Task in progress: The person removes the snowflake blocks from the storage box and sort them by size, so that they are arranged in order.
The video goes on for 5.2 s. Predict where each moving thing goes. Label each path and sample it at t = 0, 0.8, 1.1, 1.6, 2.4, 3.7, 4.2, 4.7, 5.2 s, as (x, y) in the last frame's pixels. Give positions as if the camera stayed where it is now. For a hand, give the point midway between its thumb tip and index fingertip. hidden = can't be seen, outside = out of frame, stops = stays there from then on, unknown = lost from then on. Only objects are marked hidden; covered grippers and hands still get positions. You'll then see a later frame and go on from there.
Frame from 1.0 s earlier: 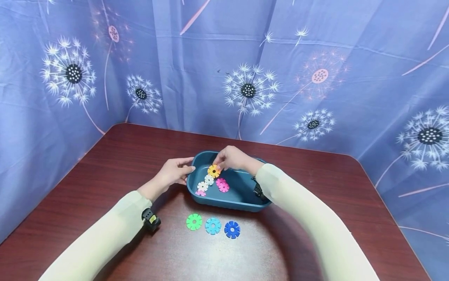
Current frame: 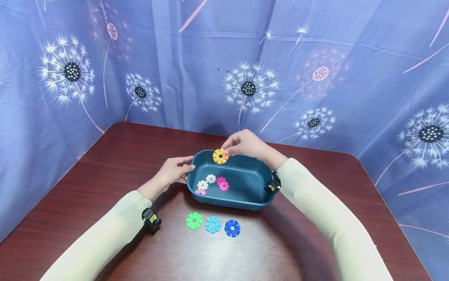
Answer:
yellow snowflake block: (220, 156) (256, 183) (262, 207) (261, 224) (255, 230) stops
right hand: (225, 152) (263, 179) (268, 204) (265, 222) (262, 227) (260, 227) (266, 215) (246, 174) (228, 167)

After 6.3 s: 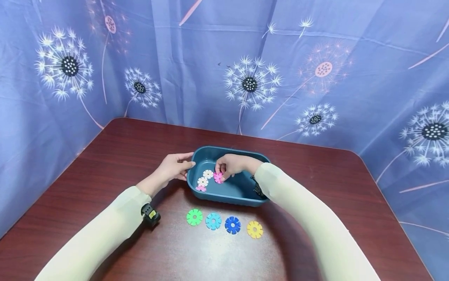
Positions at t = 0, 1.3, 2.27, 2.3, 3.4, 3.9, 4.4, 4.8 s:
pink snowflake block: (219, 178) (223, 161) (283, 225) (283, 226) (278, 233) stops
right hand: (222, 178) (227, 158) (286, 222) (286, 223) (283, 230) (286, 180) (234, 158) (217, 168)

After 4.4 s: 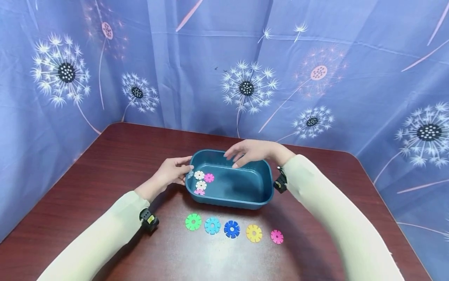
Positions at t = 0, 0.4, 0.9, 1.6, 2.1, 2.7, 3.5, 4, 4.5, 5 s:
pink snowflake block: (209, 178) (209, 178) (209, 178) (215, 171) (240, 169) (276, 205) (296, 235) (297, 237) stops
right hand: (232, 161) (215, 171) (212, 177) (220, 168) (245, 166) (281, 203) (299, 231) (301, 235) (301, 235) (291, 186)

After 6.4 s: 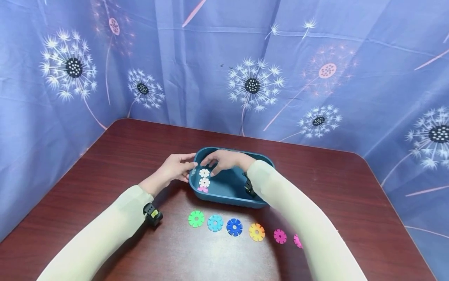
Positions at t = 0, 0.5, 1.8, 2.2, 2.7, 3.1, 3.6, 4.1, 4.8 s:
white snowflake block: (204, 173) (206, 174) (262, 165) (290, 190) (321, 234) (323, 243) stops
right hand: (208, 170) (207, 174) (269, 163) (296, 189) (325, 234) (329, 242) (328, 240) (317, 197) (268, 152)

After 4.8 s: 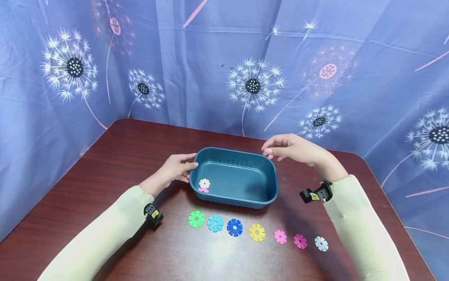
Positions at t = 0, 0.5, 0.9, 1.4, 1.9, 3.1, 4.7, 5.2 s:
white snowflake block: (204, 183) (204, 183) (204, 183) (204, 184) (210, 179) (303, 197) hidden hidden
right hand: (268, 153) (225, 157) (211, 177) (205, 182) (212, 176) (309, 196) unknown

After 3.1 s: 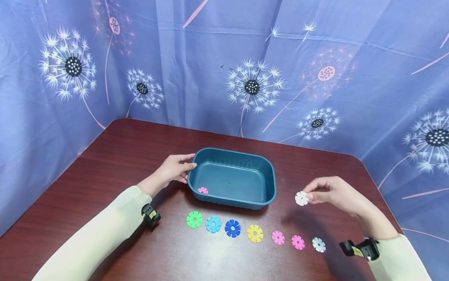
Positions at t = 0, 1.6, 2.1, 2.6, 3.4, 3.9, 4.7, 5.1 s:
white snowflake block: (302, 198) hidden hidden (340, 247) stops
pink snowflake block: (203, 190) (203, 190) (203, 190) (203, 190) (203, 190) (203, 190) (204, 183) (226, 162)

